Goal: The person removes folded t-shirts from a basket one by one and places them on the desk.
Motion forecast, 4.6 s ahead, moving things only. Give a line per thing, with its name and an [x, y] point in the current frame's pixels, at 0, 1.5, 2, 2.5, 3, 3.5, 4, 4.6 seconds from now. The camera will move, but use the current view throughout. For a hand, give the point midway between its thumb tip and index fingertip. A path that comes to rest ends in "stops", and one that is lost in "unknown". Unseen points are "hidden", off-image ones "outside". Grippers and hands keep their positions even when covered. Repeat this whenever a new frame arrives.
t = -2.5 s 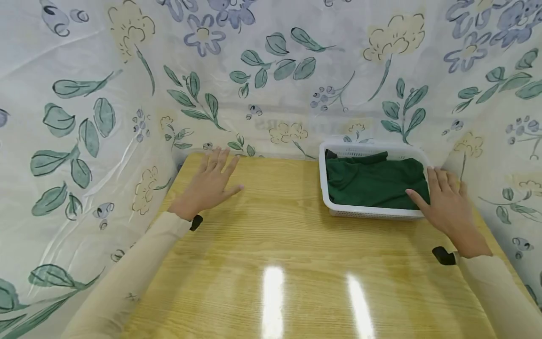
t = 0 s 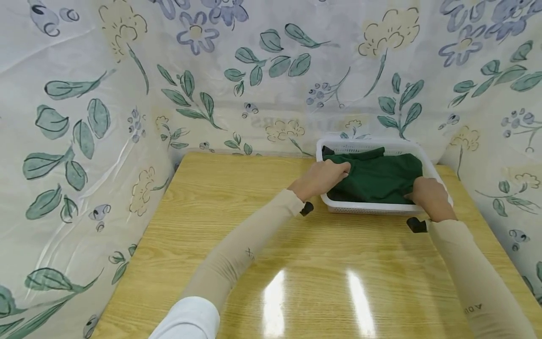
left hand: [331, 176] [335, 164] [332, 156] [321, 156] [334, 150] [337, 153] [327, 156] [328, 153]
right hand: [395, 198] [400, 190] [393, 173] [396, 175] [393, 174] [392, 173] [396, 170] [400, 167]

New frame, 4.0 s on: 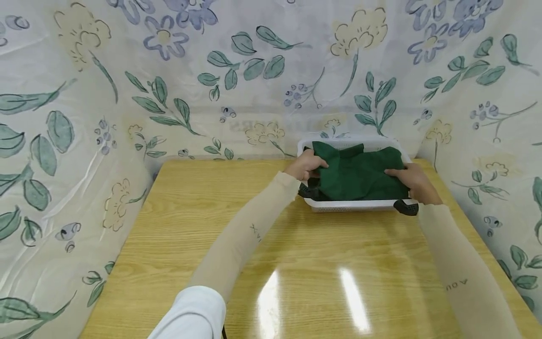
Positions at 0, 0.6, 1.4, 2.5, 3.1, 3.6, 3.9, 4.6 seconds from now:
folded green t-shirt: [361, 172] [362, 170] [356, 165] [337, 160] [318, 158] [303, 158] [293, 160] [268, 165]
left hand: [307, 157] [309, 154] [299, 149] [276, 145] [256, 144] [242, 144] [233, 148] [209, 152]
right hand: [375, 167] [379, 163] [379, 157] [363, 149] [345, 147] [329, 144] [320, 146] [295, 150]

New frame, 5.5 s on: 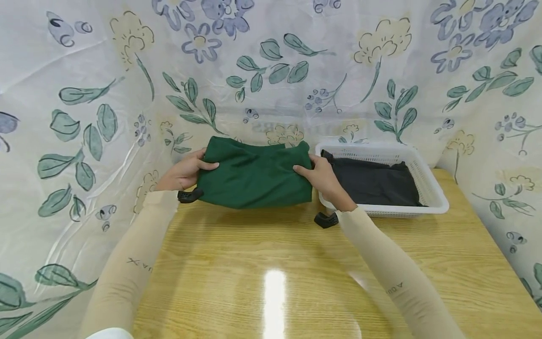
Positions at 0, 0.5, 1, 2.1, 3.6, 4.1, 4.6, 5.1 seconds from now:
folded green t-shirt: [255, 174] [247, 183] [245, 192] [244, 197] stops
left hand: [209, 157] [204, 167] [203, 176] [192, 192] [246, 166] [274, 167] [300, 167] [321, 169]
right hand: [281, 164] [273, 174] [271, 185] [274, 193] [311, 156] [336, 153] [362, 157] [386, 167]

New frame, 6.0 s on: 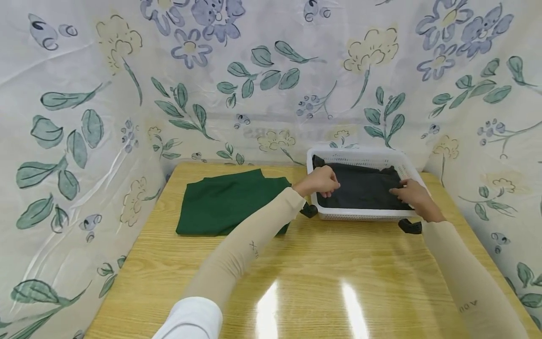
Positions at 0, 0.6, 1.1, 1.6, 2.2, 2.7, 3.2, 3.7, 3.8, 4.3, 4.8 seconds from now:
left hand: [324, 186] [324, 186] [324, 187] [323, 187] [324, 186] [325, 179] [323, 169] [325, 184] [323, 184] [325, 183] [327, 173]
right hand: [380, 187] [380, 198] [376, 197] unknown

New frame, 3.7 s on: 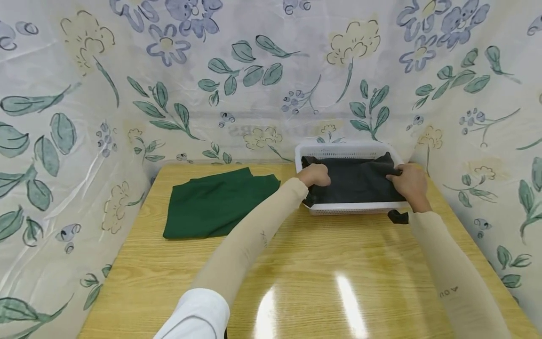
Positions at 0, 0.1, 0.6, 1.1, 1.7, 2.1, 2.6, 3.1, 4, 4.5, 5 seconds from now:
left hand: [313, 180] [311, 181] [313, 179] [315, 169] [320, 171] [315, 174] [333, 177] [326, 172] [309, 164] [308, 168] [318, 167]

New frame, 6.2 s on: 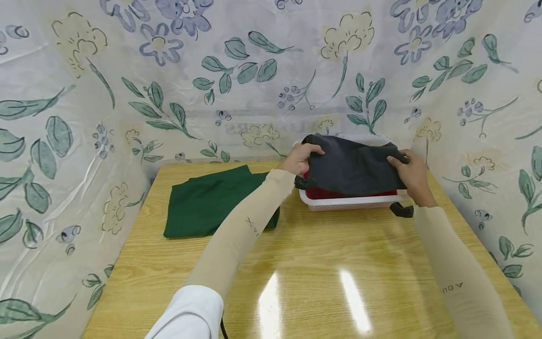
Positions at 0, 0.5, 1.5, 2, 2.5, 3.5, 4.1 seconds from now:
folded dark gray t-shirt: [352, 167] [353, 161] [347, 158] [343, 159] [339, 159] [316, 155] [286, 160]
left hand: [307, 148] [308, 144] [300, 134] [294, 134] [288, 134] [256, 134] [224, 143]
right hand: [374, 156] [375, 151] [374, 155] [367, 152] [364, 146] [342, 140] [314, 144]

